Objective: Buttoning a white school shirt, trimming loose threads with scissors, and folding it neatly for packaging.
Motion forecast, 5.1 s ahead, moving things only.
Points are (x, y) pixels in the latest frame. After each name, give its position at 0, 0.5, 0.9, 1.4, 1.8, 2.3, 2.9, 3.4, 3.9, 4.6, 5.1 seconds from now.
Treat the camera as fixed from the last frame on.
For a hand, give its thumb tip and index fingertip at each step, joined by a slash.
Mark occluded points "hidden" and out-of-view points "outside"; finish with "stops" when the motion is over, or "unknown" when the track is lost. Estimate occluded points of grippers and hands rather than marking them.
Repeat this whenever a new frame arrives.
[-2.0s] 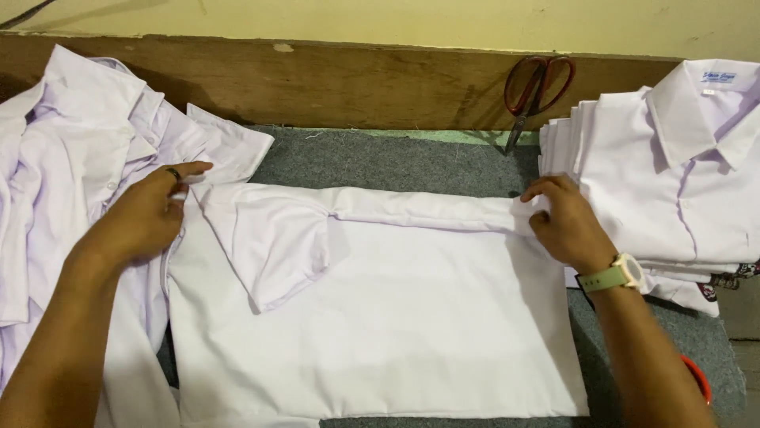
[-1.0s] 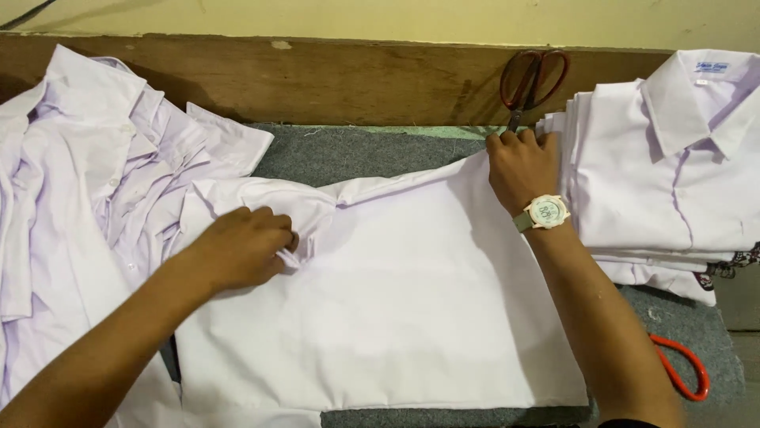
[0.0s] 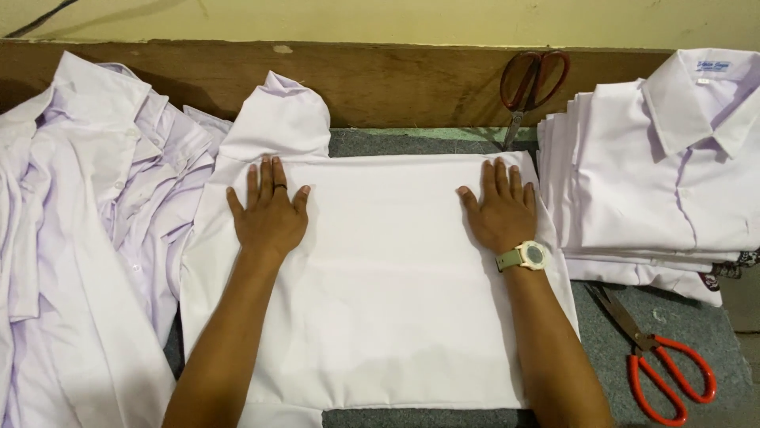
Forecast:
scissors with dark red handles: (526, 95) (526, 95) (526, 95) (526, 95) (526, 95) (526, 95) (526, 95) (526, 95) (557, 107) (562, 104) (569, 101)
left hand: (300, 184)/(273, 164) (324, 204)/(301, 171) (294, 198)/(283, 176) (328, 198)/(318, 171) (326, 197)/(319, 171) (307, 183)/(285, 159) (431, 154)/(427, 150) (528, 155)/(508, 161) (535, 160)/(528, 150) (546, 140)/(545, 144) (560, 143)/(549, 139)
right hand: (460, 187)/(486, 167) (468, 187)/(502, 169) (469, 187)/(502, 169) (444, 202)/(462, 171) (426, 213)/(447, 184) (465, 187)/(498, 170) (426, 199)/(428, 179) (410, 209)/(414, 188) (408, 209)/(411, 188) (405, 217)/(407, 194) (397, 215)/(398, 192)

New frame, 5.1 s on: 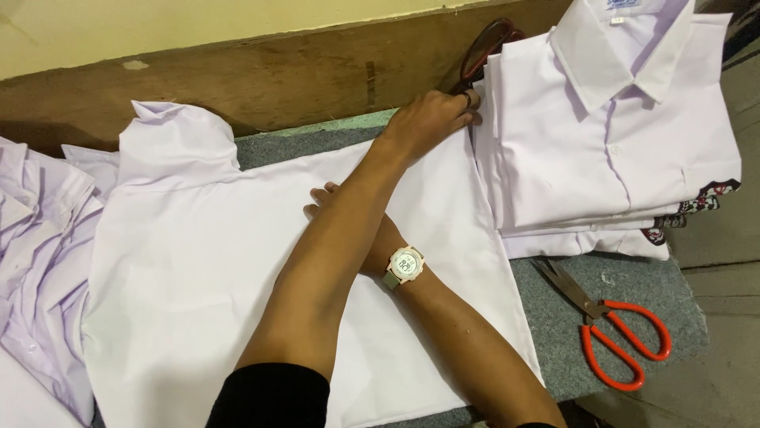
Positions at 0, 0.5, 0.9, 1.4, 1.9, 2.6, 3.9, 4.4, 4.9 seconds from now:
left hand: (470, 117)/(460, 114) (252, 141)/(263, 143) (162, 188)/(169, 181) (100, 196)/(106, 186) (260, 190)/(243, 165) (202, 201)/(180, 172) (236, 246)/(219, 204) (294, 378)/(277, 331) (191, 414)/(174, 367)
right hand: (326, 219)/(324, 194) (342, 194)/(355, 160) (374, 176)/(387, 148) (395, 165)/(420, 139) (288, 200)/(305, 164) (370, 181)/(377, 155) (385, 189)/(378, 174) (321, 369)/(327, 313) (439, 336)/(461, 283)

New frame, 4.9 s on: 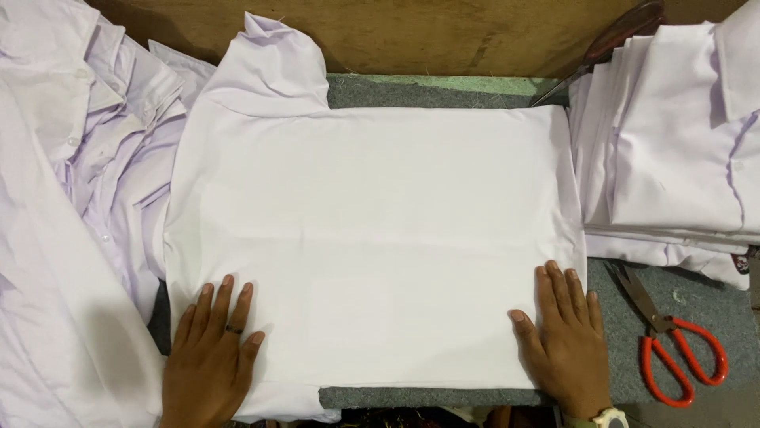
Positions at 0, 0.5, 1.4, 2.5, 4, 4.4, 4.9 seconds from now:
left hand: (257, 335)/(247, 287) (377, 326)/(370, 275) (245, 352)/(239, 300) (291, 187)/(275, 155) (194, 91)/(202, 80) (330, 107)/(340, 90) (352, 94)/(351, 78)
right hand: (515, 313)/(541, 267) (431, 320)/(439, 271) (511, 338)/(526, 284) (474, 215)/(493, 179) (476, 133)/(509, 101) (479, 137)/(507, 105) (385, 136)/(403, 107)

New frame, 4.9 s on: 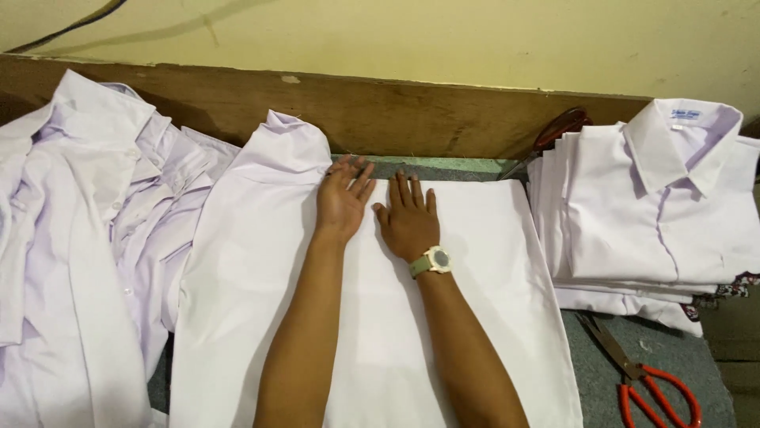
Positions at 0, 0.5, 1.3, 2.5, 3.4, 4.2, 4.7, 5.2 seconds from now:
left hand: (350, 168)/(350, 156) (244, 160)/(242, 151) (383, 149)/(390, 140) (376, 211)/(372, 187) (342, 196)/(327, 162) (314, 181)/(301, 157) (419, 234)/(428, 201) (431, 247)/(443, 217)
right hand: (378, 202)/(392, 179) (475, 188)/(477, 177) (388, 159)/(378, 150) (377, 217)/(378, 193) (452, 204)/(460, 180) (432, 221)/(427, 193) (328, 377)/(308, 342) outside/(291, 396)

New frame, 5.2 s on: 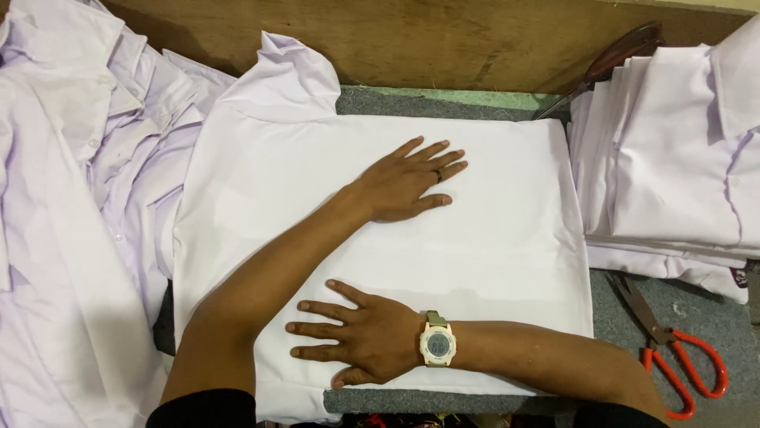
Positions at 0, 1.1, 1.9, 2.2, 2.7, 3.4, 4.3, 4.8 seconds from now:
left hand: (449, 199)/(466, 165) (271, 89)/(280, 81) (405, 93)/(409, 79) (293, 95)/(296, 82) (218, 71)/(228, 61) (389, 139)/(385, 113) (253, 92)/(243, 62) (269, 76)/(247, 68)
right hand: (332, 387)/(294, 350) (444, 155)/(441, 126) (393, 146)/(406, 107) (463, 136)/(480, 109) (509, 124)/(509, 108) (391, 157)/(394, 127) (520, 133)/(520, 110) (524, 133)/(517, 118)

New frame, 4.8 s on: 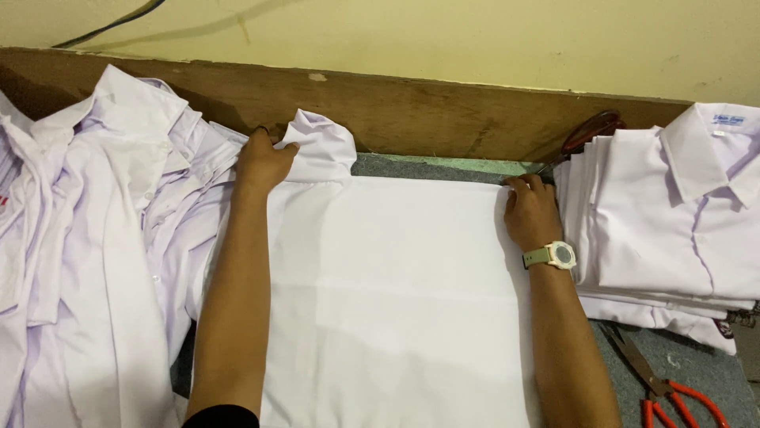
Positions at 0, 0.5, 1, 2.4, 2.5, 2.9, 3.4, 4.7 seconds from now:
white short-sleeved school shirt: (389, 302) (391, 309) (394, 329) (392, 328) (392, 327) (393, 329) stops
left hand: (296, 147)/(277, 140) (269, 157)/(273, 153) (244, 244)/(258, 235) (275, 261)/(274, 235) (266, 263)/(266, 231) (250, 269)/(256, 232) (234, 203)/(237, 189) (316, 194)/(311, 176)
right hand: (514, 197)/(508, 185) (529, 204)/(524, 194) (548, 227)/(542, 221) (535, 253)/(530, 240) (539, 256)/(534, 248) (546, 259)/(543, 255) (528, 226)/(517, 220) (391, 225)/(389, 211)

